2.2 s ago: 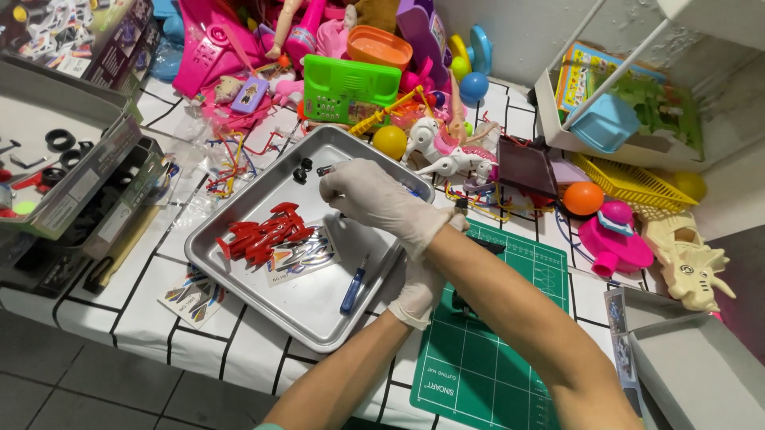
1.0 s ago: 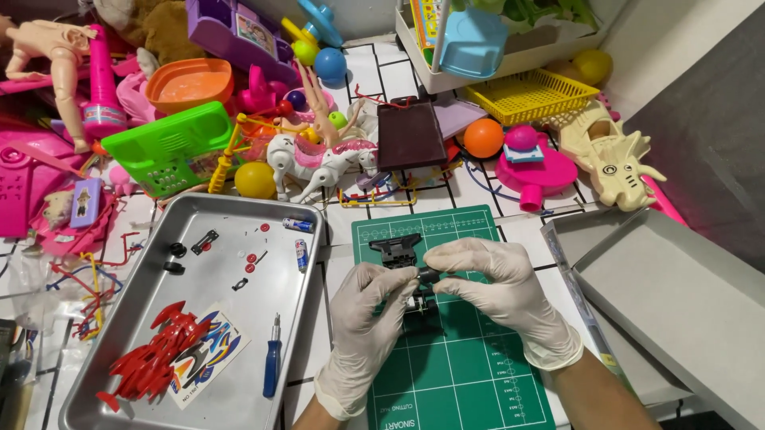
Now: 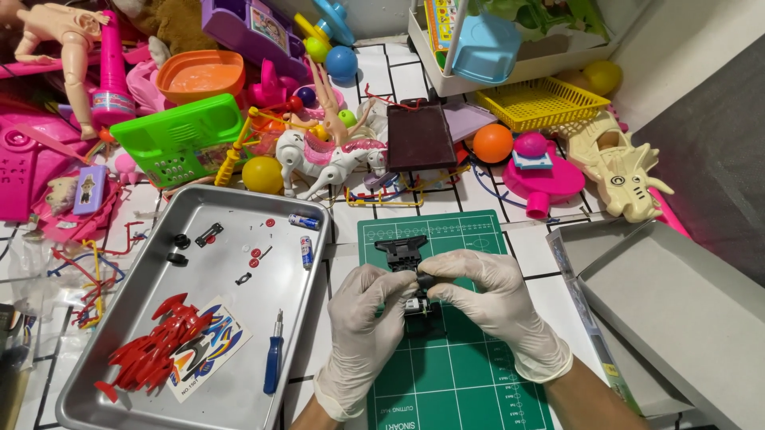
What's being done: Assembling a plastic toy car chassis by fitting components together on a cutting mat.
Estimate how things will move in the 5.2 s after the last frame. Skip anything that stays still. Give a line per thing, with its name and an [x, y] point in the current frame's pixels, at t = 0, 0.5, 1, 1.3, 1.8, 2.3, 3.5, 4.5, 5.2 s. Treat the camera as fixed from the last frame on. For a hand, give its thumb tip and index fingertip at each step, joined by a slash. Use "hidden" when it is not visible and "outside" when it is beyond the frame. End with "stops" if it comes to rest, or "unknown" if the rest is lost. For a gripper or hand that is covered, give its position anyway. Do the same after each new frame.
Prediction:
right hand: [426, 294]/[427, 269] [426, 302]/[424, 277] [430, 298]/[426, 268] [429, 303]/[426, 280] [423, 303]/[424, 276] [428, 297]/[424, 270] [431, 301]/[425, 278] [433, 303]/[437, 284] [430, 293]/[425, 282]

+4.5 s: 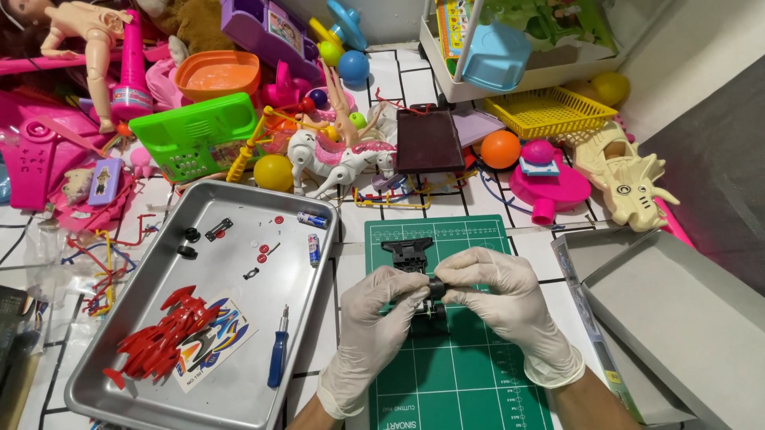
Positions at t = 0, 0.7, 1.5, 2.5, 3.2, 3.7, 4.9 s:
left hand: [426, 291]/[426, 279] [422, 288]/[421, 279] [420, 284]/[425, 280] [419, 287]/[422, 276] [419, 286]/[426, 278] [426, 289]/[430, 277] [413, 278]/[419, 271]
right hand: [439, 301]/[444, 282] [436, 292]/[432, 280] [435, 296]/[434, 276] [432, 292]/[435, 284] [435, 295]/[439, 283] [438, 297]/[439, 275] [437, 282]/[431, 256]

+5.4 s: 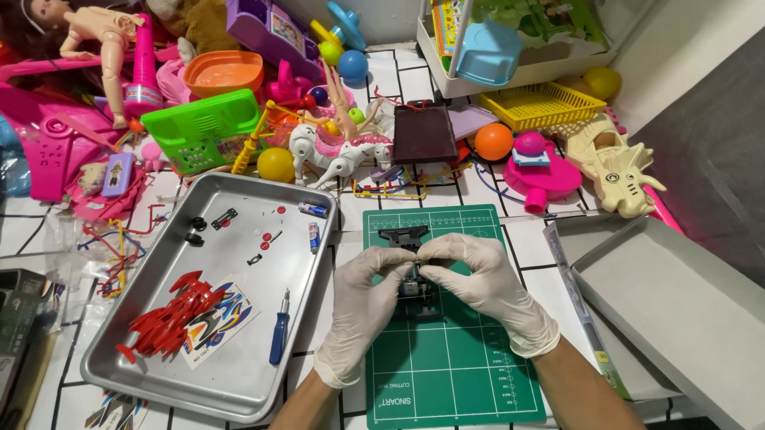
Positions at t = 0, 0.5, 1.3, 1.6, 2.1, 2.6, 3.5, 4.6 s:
black toy wheel: [198, 223] [198, 223] hidden hidden hidden [386, 247] [401, 245] [400, 246]
left hand: [410, 263]/[416, 256] [411, 259]/[406, 241] [194, 223]/[194, 219] [209, 219]/[206, 213] [378, 266]/[380, 254] [379, 255]/[384, 243] [392, 252]/[400, 237] [392, 252]/[400, 236]
right hand: [419, 269]/[415, 253] [443, 243]/[437, 241] [456, 239]/[450, 233] [456, 239]/[447, 237] [448, 242]/[441, 240] [447, 242]/[438, 242] [468, 243]/[460, 241] [464, 249]/[452, 244]

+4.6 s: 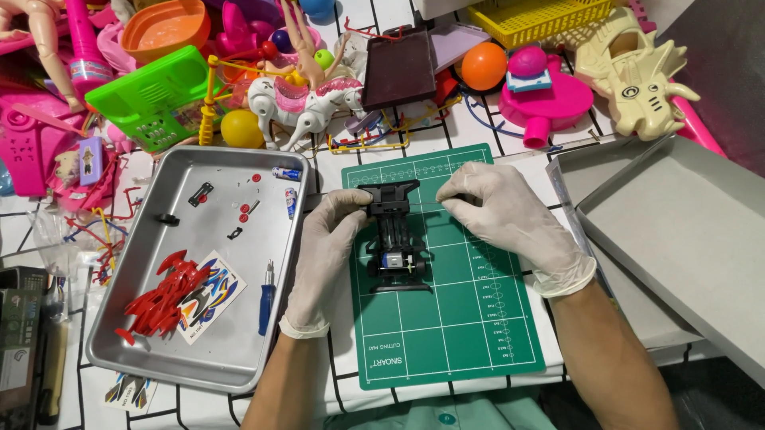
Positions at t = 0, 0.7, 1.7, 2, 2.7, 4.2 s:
black toy car chassis: [394, 236] [387, 246] [397, 239] [402, 234] [410, 230] [406, 224]
left hand: [365, 216]/[372, 197] [363, 218]/[369, 201] [370, 216]/[374, 198] [375, 217]/[376, 197] [381, 216]/[379, 192] [376, 211]/[369, 188]
right hand: [448, 203]/[434, 200] [449, 207]/[433, 204] [443, 205]/[430, 204] [444, 202]/[432, 198] [433, 206]/[421, 186] [423, 203]/[425, 183]

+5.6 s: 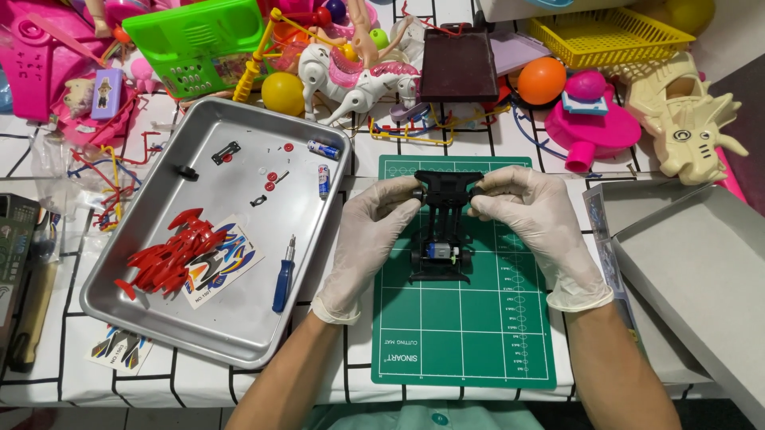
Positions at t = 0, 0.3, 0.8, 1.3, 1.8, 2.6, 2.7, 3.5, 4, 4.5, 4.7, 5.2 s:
left hand: [417, 201]/[415, 177] [415, 196]/[416, 178] [421, 196]/[422, 187] [424, 198]/[426, 187] [422, 201]/[423, 191] [420, 198]/[422, 187] [420, 197]/[421, 186] [422, 205]/[418, 193] stops
right hand: [471, 206]/[475, 186] [470, 205]/[474, 184] [474, 206]/[477, 182] [475, 199]/[479, 184] [472, 198]/[476, 186] [464, 201]/[469, 186] [462, 200]/[469, 183] [460, 203]/[465, 197] [468, 193]/[470, 192] [461, 202]/[466, 191] stops

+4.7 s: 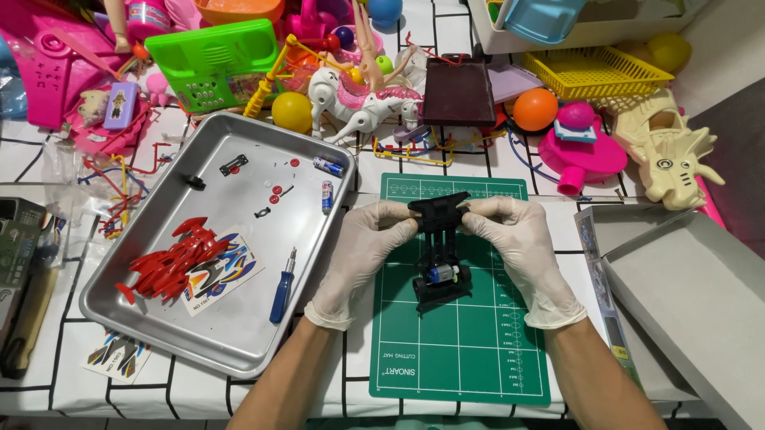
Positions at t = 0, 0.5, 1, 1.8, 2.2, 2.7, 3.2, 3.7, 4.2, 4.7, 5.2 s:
small black plastic part: [194, 182] [194, 182] [194, 182] [194, 182] [194, 182] [194, 182] [206, 179] [219, 176] hidden hidden hidden
left hand: [422, 223]/[420, 210] [424, 223]/[420, 211] [423, 223]/[420, 212] [419, 221]/[418, 214] [418, 219]/[416, 214] [411, 211]/[418, 207] [256, 204]/[258, 178] [214, 181]/[219, 170] [423, 215]/[419, 190] [415, 216]/[419, 197] [426, 221]/[421, 199]
right hand: [457, 217]/[462, 211] [459, 217]/[463, 213] [465, 221]/[467, 214] [464, 220]/[467, 217] [460, 222]/[466, 211] [460, 219]/[465, 211] [462, 216]/[470, 212] [463, 217]/[470, 214] [468, 213]/[477, 211] stops

